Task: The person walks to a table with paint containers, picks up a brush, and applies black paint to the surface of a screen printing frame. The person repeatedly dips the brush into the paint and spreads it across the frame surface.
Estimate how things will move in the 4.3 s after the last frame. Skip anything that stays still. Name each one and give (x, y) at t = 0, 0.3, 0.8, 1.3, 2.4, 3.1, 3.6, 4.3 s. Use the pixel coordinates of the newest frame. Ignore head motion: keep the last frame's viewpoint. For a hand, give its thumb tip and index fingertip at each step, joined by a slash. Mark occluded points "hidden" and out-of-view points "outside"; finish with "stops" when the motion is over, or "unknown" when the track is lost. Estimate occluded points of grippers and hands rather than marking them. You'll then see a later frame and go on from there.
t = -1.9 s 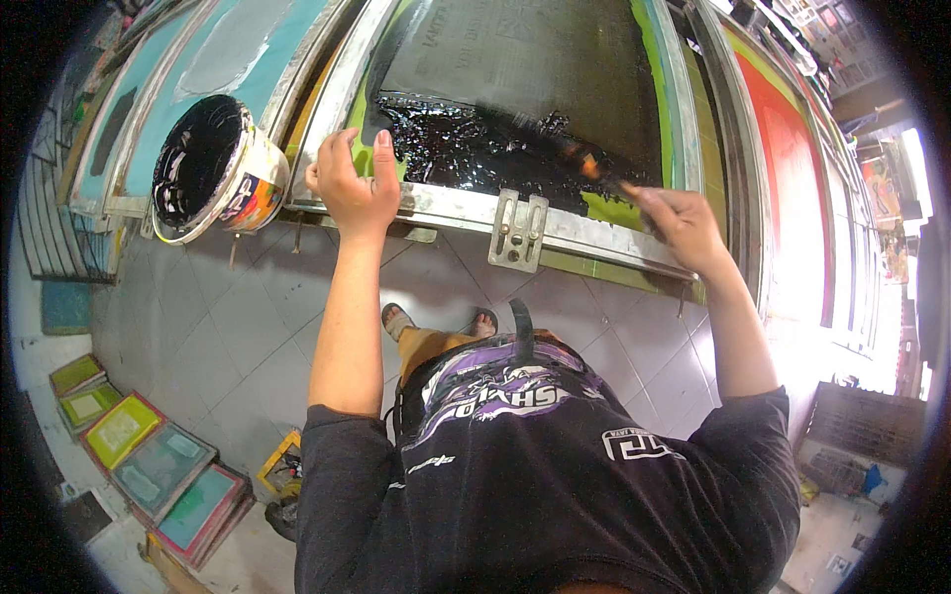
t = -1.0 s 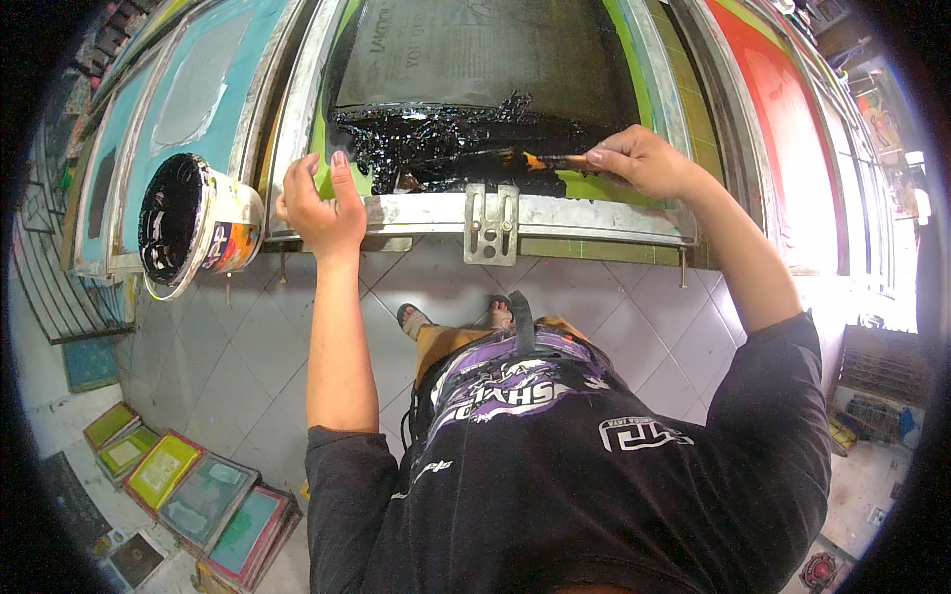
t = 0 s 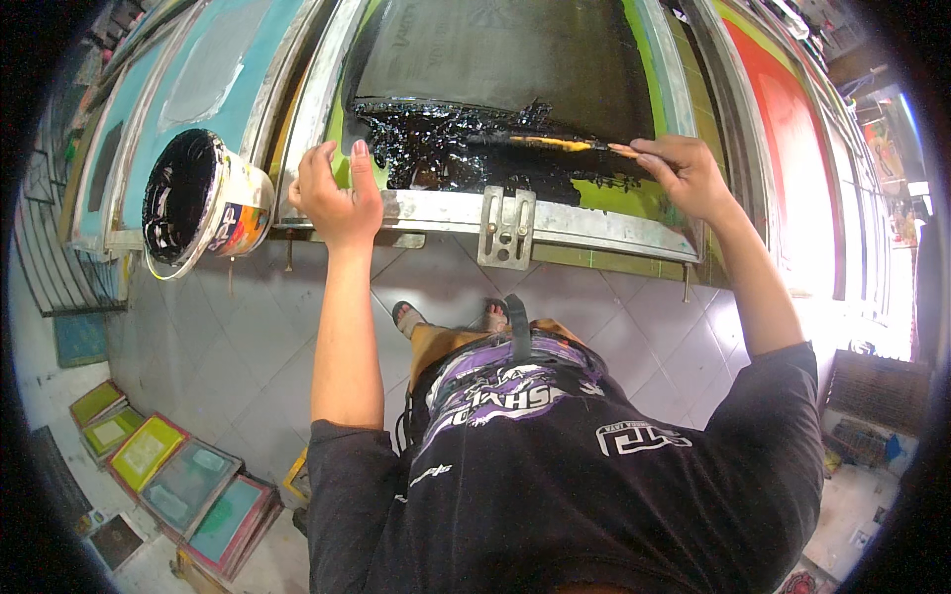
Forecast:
ink-covered yellow spatula with wooden handle: (562, 144) (566, 137) (561, 146) (546, 166) (539, 160) (545, 150) (542, 167) (551, 149)
right hand: (638, 162)/(633, 147) (646, 154)/(645, 134) (642, 168)/(637, 152) (627, 189)/(617, 181) (615, 176)/(605, 175) (615, 173)/(605, 173) (621, 185)/(612, 187) (632, 174)/(622, 172)

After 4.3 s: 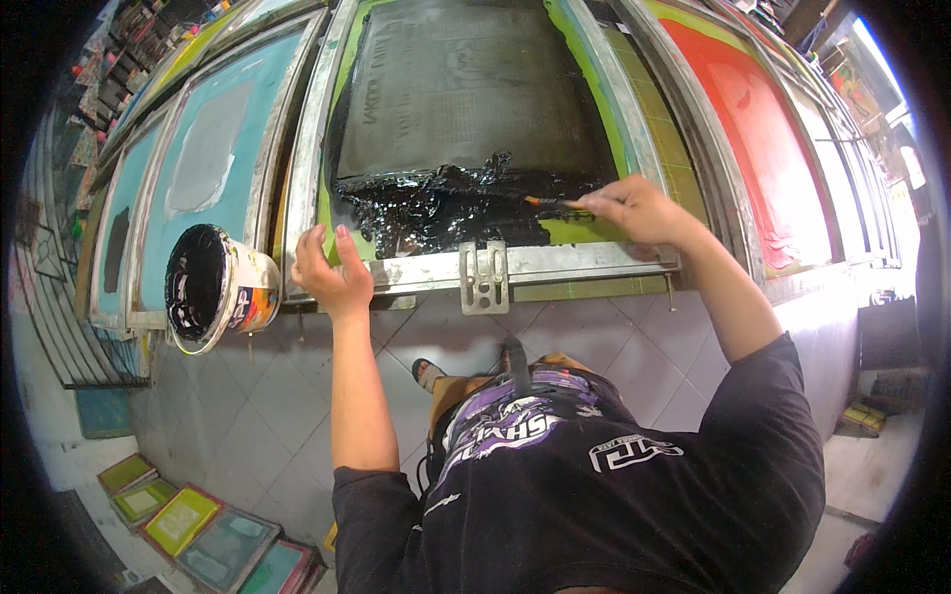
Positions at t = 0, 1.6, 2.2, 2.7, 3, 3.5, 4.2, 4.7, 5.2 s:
ink-covered yellow spatula with wooden handle: (517, 196) (583, 205) (529, 209) (473, 201) (480, 170) (512, 89) (517, 71) (503, 205) (514, 142)
right hand: (594, 202)/(587, 202) (664, 204)/(658, 185) (606, 205)/(600, 184) (546, 214)/(542, 190) (560, 189)/(555, 163) (623, 120)/(615, 93) (641, 105)/(632, 77) (584, 215)/(587, 191) (606, 175)/(604, 149)

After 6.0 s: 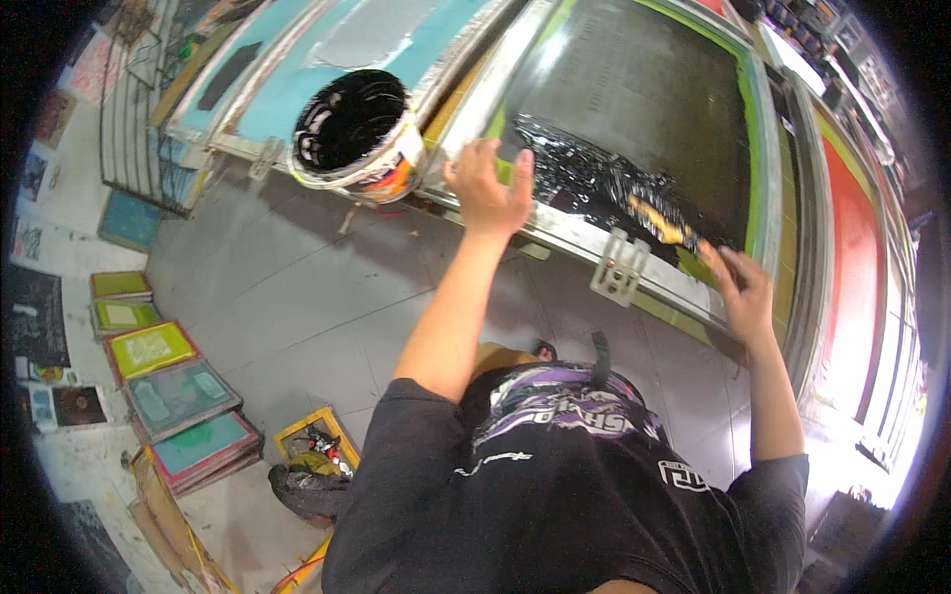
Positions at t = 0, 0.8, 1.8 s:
ink-covered yellow spatula with wooden handle: (657, 220) (695, 168) (714, 147)
right hand: (722, 267)/(727, 249) (752, 239)/(755, 218) (775, 231)/(778, 210)

